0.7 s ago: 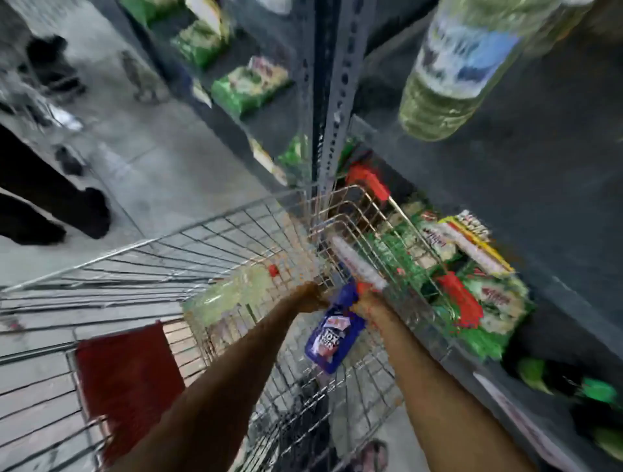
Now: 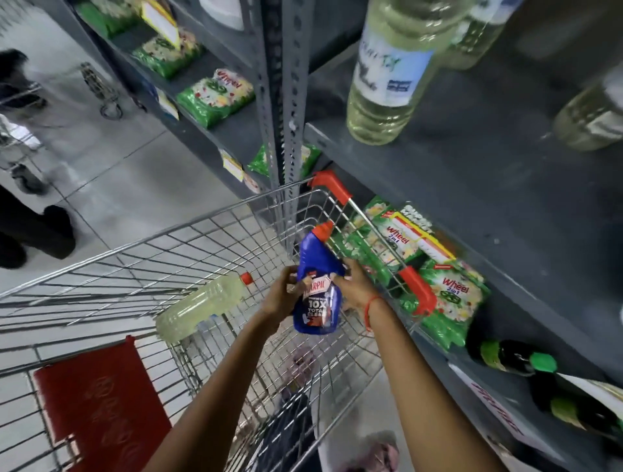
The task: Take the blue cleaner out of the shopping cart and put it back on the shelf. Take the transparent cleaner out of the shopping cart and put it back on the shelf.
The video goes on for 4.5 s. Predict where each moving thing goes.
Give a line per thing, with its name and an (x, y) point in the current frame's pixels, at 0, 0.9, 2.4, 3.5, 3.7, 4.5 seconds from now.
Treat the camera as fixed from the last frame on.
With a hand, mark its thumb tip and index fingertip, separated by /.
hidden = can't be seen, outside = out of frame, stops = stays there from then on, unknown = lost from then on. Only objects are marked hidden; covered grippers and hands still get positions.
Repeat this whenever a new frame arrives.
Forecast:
blue Harpic cleaner bottle: (317, 284) outside hidden hidden hidden hidden
transparent cleaner bottle with red cap: (201, 306) (201, 306) (201, 306) (232, 304) (262, 293) (589, 145)
left hand: (304, 282)/(305, 273) outside (227, 296)/(217, 284) (238, 336)/(219, 307) (266, 333)/(264, 300) (539, 207)/(550, 137)

